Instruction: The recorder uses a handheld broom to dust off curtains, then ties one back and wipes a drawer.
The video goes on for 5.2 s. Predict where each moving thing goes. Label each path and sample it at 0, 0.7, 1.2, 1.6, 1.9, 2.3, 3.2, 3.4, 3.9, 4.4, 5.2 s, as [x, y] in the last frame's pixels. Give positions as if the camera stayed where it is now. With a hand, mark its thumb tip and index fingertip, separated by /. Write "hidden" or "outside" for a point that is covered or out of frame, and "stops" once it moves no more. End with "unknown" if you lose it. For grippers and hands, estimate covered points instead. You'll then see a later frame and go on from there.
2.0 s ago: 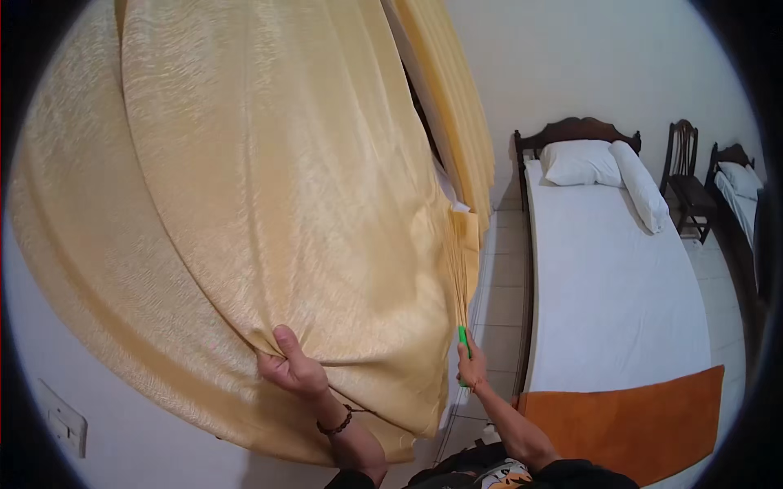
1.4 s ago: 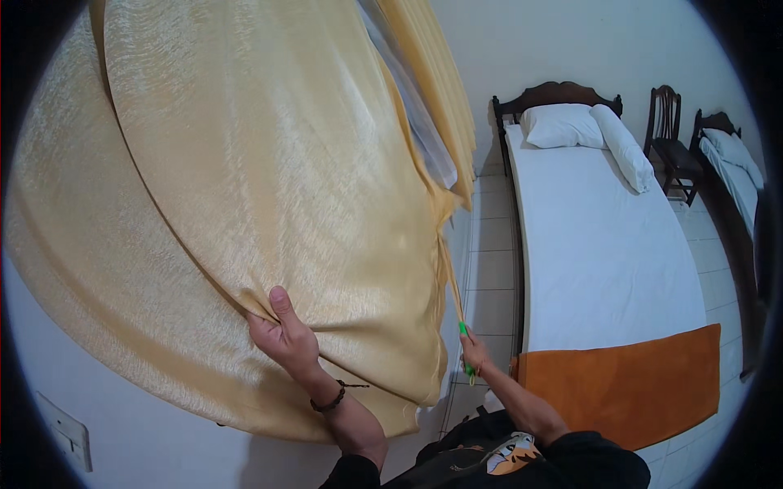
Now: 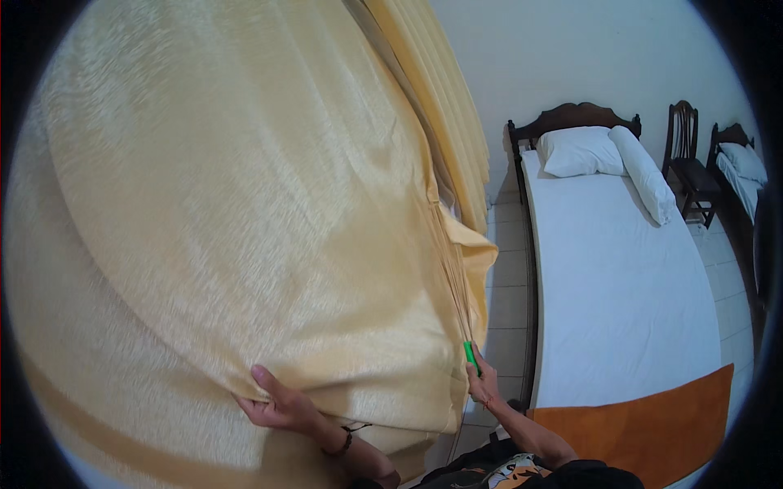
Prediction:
stick broom with green handle: [460, 306] [491, 318] [518, 283] [499, 259] [495, 269] [517, 238] [475, 221] [503, 272] [510, 255] [448, 190] [418, 220]
yellow curtain panel: [245, 220] [282, 213] [304, 187] [262, 107] stops
yellow curtain panel: [443, 104] [443, 104] [443, 104] [443, 104] [443, 104] [442, 76] [453, 87] [448, 95] [443, 107] [437, 116] [431, 101]
left hand: [256, 366]/[236, 365] [319, 316]/[282, 325] [419, 289]/[394, 289] [455, 202]/[446, 192] [455, 158]/[439, 153] [436, 143]/[428, 144] [403, 175]/[402, 181] [390, 180]/[391, 197] [387, 185]/[386, 202] [380, 185]/[375, 183] [383, 144]/[384, 147]
right hand: [470, 358]/[475, 336] [497, 365]/[500, 352] [525, 339]/[530, 321] [516, 315]/[516, 299] [514, 331]/[515, 313] [530, 303]/[530, 293] [506, 280]/[506, 260] [515, 318]/[517, 305] [513, 307]/[514, 293] [465, 248]/[471, 226] [455, 274]/[454, 262]

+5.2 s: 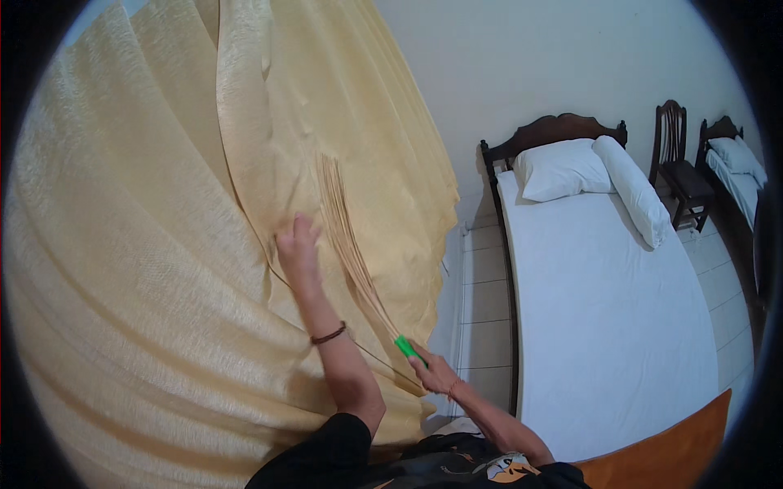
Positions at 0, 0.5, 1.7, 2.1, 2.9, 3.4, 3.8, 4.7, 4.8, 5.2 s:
stick broom with green handle: [367, 293] [403, 212] [409, 264] [429, 277] [361, 161] [391, 183] [425, 238] [397, 173] [406, 193] [408, 190]
yellow curtain panel: [343, 171] [339, 143] [330, 155] [333, 159] [316, 151] [315, 148] [317, 153] [305, 154] [304, 154] [310, 158]
left hand: [306, 216]/[312, 216] [264, 173]/[271, 155] [238, 192]/[253, 166] [243, 188]/[261, 161] [234, 201]/[255, 167] [227, 213]/[250, 174] [226, 218]/[245, 177] unknown
right hand: [414, 358]/[414, 339] [423, 285]/[429, 255] [403, 300]/[411, 292] [419, 311]/[427, 303] [376, 219]/[388, 194] [395, 236]/[402, 221] [421, 275]/[424, 269] [402, 217]/[405, 211] [405, 228]/[407, 228] [412, 227]/[416, 220]

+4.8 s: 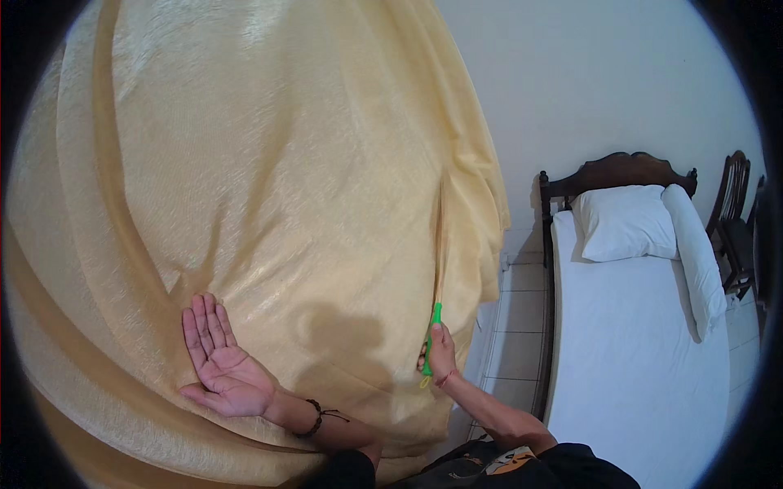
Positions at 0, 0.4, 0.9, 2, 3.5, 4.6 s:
stick broom with green handle: [439, 269] [442, 261] [460, 295] [484, 280] [439, 220] [485, 302]
yellow curtain panel: [294, 220] [308, 220] [317, 232] [339, 179] [347, 173] [341, 160]
left hand: [176, 387]/[185, 311] [174, 380]/[184, 307] [171, 376]/[180, 308] [344, 117]/[341, 127] [231, 184]/[224, 169] [220, 186]/[215, 171]
right hand: [432, 324]/[434, 315] [441, 318]/[447, 303] [454, 345]/[457, 337] [480, 345]/[482, 330] [445, 296]/[456, 270] [473, 344]/[473, 342]

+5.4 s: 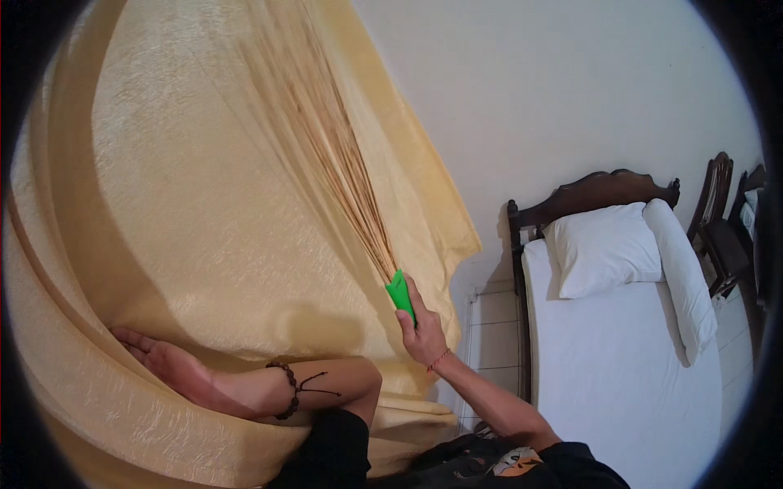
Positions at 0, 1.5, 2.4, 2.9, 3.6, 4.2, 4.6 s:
stick broom with green handle: [365, 220] [435, 265] [438, 226] [458, 290] [467, 330] [539, 313] [576, 348]
yellow curtain panel: [239, 226] [312, 166] [339, 125] [331, 155] [345, 177] [378, 184] [386, 190]
left hand: [111, 395]/[91, 356] [353, 138]/[324, 121] [331, 127]/[328, 110] [311, 141]/[305, 121] [309, 145]/[303, 122] [340, 146]/[329, 124] [372, 154]/[351, 130]
right hand: [405, 317]/[409, 294] [470, 340]/[463, 328] [453, 276]/[456, 265] [467, 342]/[468, 327] [483, 383]/[483, 375] [547, 368]/[556, 355] [579, 402]/[594, 382]

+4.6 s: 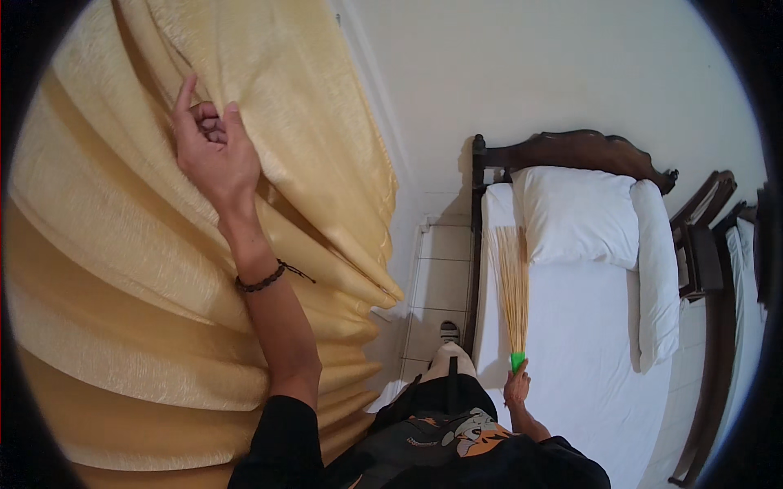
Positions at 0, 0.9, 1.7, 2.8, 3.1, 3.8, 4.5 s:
stick broom with green handle: [515, 318] [515, 237] stops
yellow curtain panel: [251, 159] [181, 158] [101, 322] [140, 73] [236, 8] [212, 104] [251, 117]
left hand: [230, 107]/[195, 79] [256, 199]/[236, 183] [232, 436]/outside [272, 315]/[206, 268] [326, 221]/[259, 173] [241, 204]/[239, 182] [280, 185]/[276, 172]
right hand: [510, 374]/[529, 358] [335, 222]/[326, 195] [289, 368]/[235, 349] [212, 200]/[208, 113] [283, 149]/[297, 66] [266, 186]/[275, 59] [310, 186]/[328, 65]

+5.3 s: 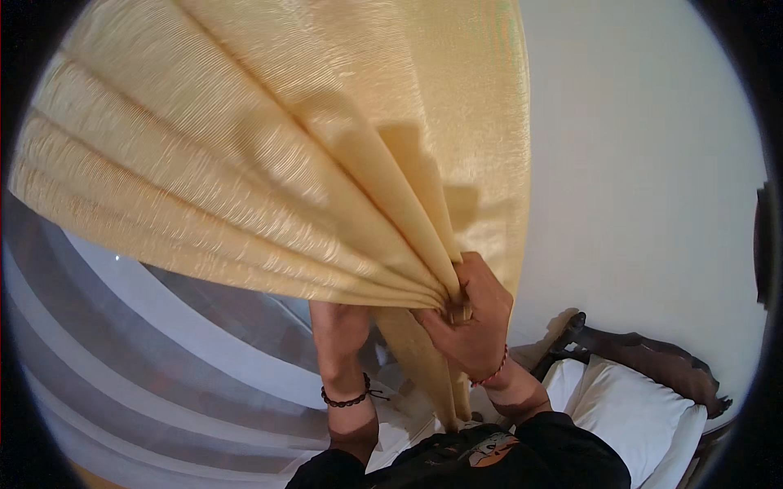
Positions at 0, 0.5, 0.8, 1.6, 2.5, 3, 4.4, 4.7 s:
yellow curtain panel: [379, 220] [402, 205] [453, 147] [457, 132] [531, 94] [571, 89] [545, 107] [543, 108]
left hand: [368, 282]/[353, 250] [427, 263]/[411, 229] [457, 188]/[438, 167] [462, 165]/[451, 150] [530, 116]/[519, 100] [571, 155]/[561, 112] [546, 146]/[544, 132] [543, 143]/[542, 133]
right hand: [416, 306]/[438, 267] [463, 264]/[504, 203] [473, 211]/[499, 161] [482, 189]/[487, 162] [556, 136]/[562, 108] [580, 104]/[582, 82] [548, 127]/[548, 123] [550, 125]/[553, 126]

